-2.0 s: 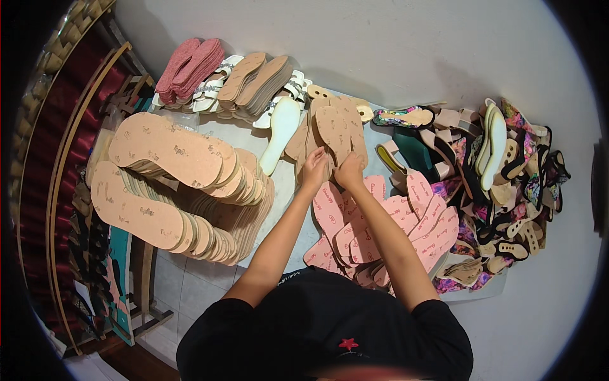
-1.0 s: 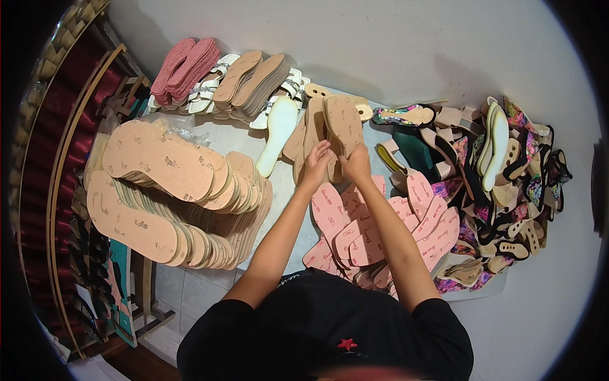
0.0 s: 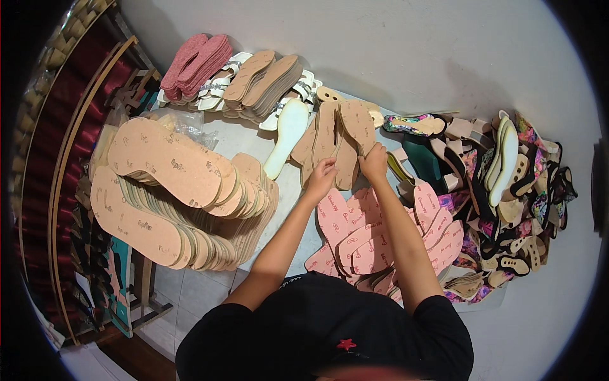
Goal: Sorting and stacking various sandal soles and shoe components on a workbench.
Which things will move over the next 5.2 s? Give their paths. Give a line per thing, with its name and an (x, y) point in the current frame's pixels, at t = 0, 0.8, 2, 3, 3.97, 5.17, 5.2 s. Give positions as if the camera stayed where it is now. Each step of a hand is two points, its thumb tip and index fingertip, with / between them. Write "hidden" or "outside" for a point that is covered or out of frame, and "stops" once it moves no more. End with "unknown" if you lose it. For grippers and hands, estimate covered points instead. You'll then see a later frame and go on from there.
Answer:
bunch of tan insoles: (358, 127) (287, 62) (141, 140) (147, 156) stops
tan insole: hidden hidden hidden hidden (341, 133) (382, 199) (390, 196)
tan insole: hidden hidden hidden hidden (321, 143) (351, 232) (347, 236)
left hand: (337, 169)/(334, 159) (290, 351)/(325, 318) (121, 161)/(124, 97) (70, 235)/(48, 200) (329, 186)/(322, 178) (326, 181)/(323, 165) (329, 189)/(325, 172)
right hand: (361, 158)/(376, 148) (319, 119)/(340, 94) (183, 167)/(200, 138) (291, 93)/(317, 80) (327, 154)/(350, 146) (427, 186)/(411, 170) (429, 186)/(417, 169)

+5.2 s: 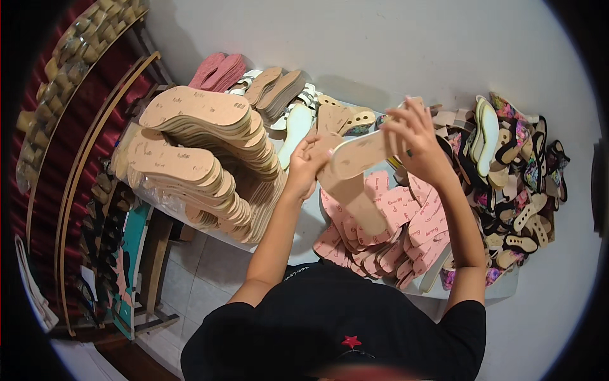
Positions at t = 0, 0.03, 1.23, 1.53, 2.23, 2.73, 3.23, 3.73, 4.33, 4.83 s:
tan insole: (369, 150) (374, 144) (159, 142) (187, 81) (185, 94) (131, 126) (131, 126) (174, 104) (192, 97) (193, 101)
tan insole: (350, 193) (346, 195) (192, 199) (156, 205) (164, 199) (159, 159) (154, 152) (165, 153) (163, 149) (174, 157)
left hand: (326, 148)/(323, 139) (329, 152)/(325, 142) (116, 194)/(121, 165) (93, 204)/(93, 187) (107, 194)/(107, 180) (105, 165)/(103, 151) (118, 131)/(123, 116) (154, 127)/(174, 73) (158, 124)/(185, 81) (141, 125)/(165, 73)
right hand: (406, 142)/(387, 124) (407, 141)/(390, 121) (201, 184)/(183, 112) (200, 91)/(191, 59) (199, 104)/(185, 76) (151, 172)/(142, 129) (179, 171)/(167, 145) (184, 174)/(173, 149) (183, 170)/(173, 146) (175, 175)/(161, 147)

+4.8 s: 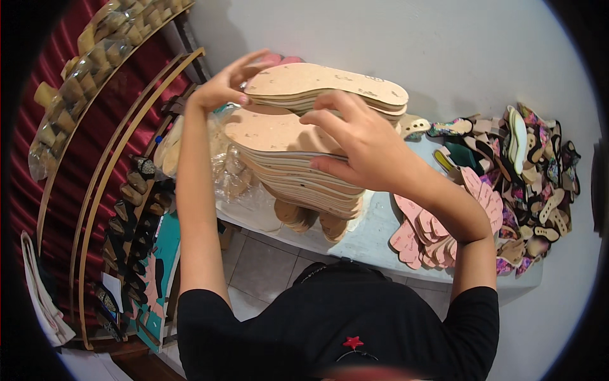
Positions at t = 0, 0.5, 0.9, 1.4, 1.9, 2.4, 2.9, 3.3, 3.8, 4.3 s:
tan insole: hidden hidden hidden (406, 145) (447, 192) (363, 34) (303, 70) (301, 73) (327, 80) (327, 80)
tan insole: hidden hidden hidden (398, 145) (409, 220) (409, 215) (297, 229) (271, 183) (279, 133) (286, 129)
left hand: (248, 102)/(268, 55) (331, 256)/(337, 244) (411, 215)/(411, 214) (403, 167)/(392, 162) (431, 194)/(431, 182) (367, 267)/(382, 228) (245, 265)/(231, 234) (190, 182)/(183, 159) (232, 99)/(235, 94) (250, 133)/(242, 100)
right hand: (324, 156)/(315, 121) (397, 141)/(412, 129) (373, 170)/(395, 144) (401, 182)/(412, 150) (464, 169)/(457, 157) (404, 74)/(404, 45) (318, 82)/(330, 58) (317, 84)/(331, 60) (334, 144)/(318, 95) (339, 151)/(325, 115)

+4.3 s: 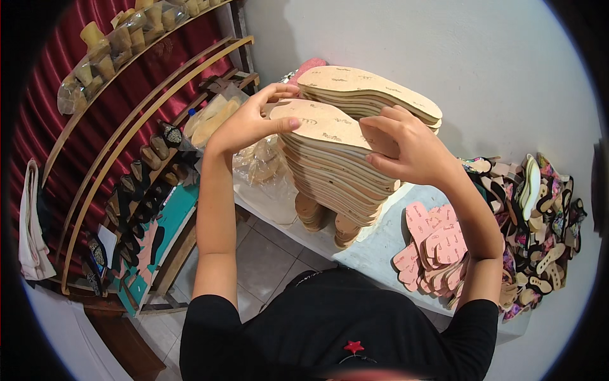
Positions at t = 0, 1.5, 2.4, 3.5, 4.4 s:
tan insole: (333, 126) (356, 137) stops
square-toed insole with white and tan sides: hidden hidden (390, 155) (441, 166) (479, 183)
tan insole: hidden hidden (411, 167) (478, 157) (496, 192)
left hand: (300, 121)/(295, 91) (353, 238)/(349, 219) (387, 177)/(380, 161) (449, 172)/(449, 167) (468, 217)/(477, 191)
right hand: (376, 156)/(369, 122) (445, 143)/(449, 134) (414, 163)/(409, 154) (476, 173)/(473, 163) (483, 212)/(501, 192)

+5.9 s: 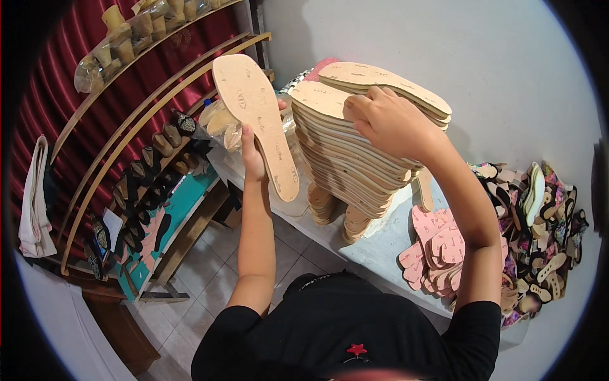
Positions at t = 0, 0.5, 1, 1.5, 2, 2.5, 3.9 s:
square-toed insole with white and tan sides: (257, 124) (261, 116) (315, 45) (379, 70) (382, 77) (413, 84) hidden
tan insole: (335, 103) (334, 104) (373, 119) stops
tan insole: (424, 190) (424, 190) (424, 190) (424, 190) (424, 190) (424, 190) (442, 88)
left hand: (240, 122)/(266, 97) (243, 115)/(269, 89) (325, 70)/(302, 39) (354, 104)/(335, 86) (350, 104)/(333, 86) (383, 210)/(380, 207) (293, 137)/(293, 131)
right hand: (363, 123)/(359, 106) (359, 125)/(359, 99) (357, 88)/(351, 46) (405, 88)/(400, 69) (403, 90)/(401, 69) (444, 147)/(451, 143) (445, 117)/(436, 90)

